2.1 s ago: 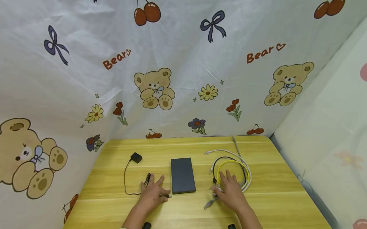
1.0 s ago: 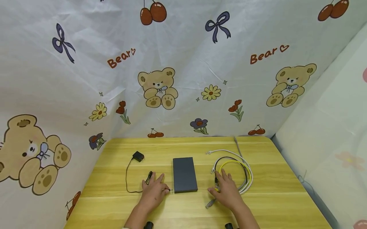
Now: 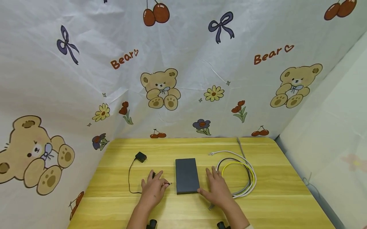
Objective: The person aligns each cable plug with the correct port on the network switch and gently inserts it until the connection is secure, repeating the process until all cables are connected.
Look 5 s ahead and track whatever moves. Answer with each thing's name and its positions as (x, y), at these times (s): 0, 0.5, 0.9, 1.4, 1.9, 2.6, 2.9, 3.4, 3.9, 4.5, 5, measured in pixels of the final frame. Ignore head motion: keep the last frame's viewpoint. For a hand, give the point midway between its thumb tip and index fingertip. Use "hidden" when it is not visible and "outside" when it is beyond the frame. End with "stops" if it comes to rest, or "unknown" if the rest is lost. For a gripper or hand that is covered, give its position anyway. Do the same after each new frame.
right hand: (205, 180) (197, 181) (195, 182) (189, 183) (185, 183) (182, 183) (182, 183) (181, 182) (182, 181) stops

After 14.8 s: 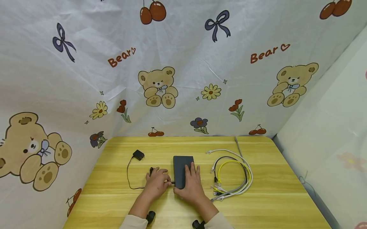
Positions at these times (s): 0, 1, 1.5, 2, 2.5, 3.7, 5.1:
left hand: (173, 185) (173, 187) (172, 189) (173, 190) (176, 185) (186, 178) (196, 178)
right hand: (182, 177) (182, 178) (181, 179) (182, 180) (182, 180) (190, 184) (199, 185)

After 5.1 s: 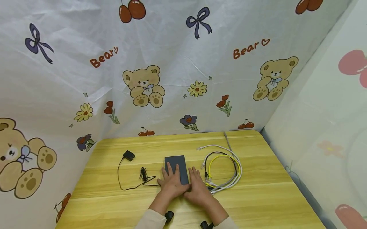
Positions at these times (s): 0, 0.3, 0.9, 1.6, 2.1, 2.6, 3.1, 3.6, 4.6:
dark gray network switch: (177, 173) (177, 173) (177, 173) (177, 173) (177, 173) (177, 173) (177, 173) (177, 173) (169, 177)
right hand: (189, 181) (190, 180) (193, 179) (203, 178) (208, 187) (207, 195) (205, 201) (204, 196) (199, 175)

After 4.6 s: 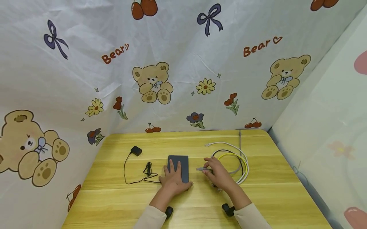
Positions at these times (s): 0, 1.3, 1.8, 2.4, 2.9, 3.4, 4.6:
right hand: (206, 172) (204, 169) (203, 167) (202, 167) (201, 167) stops

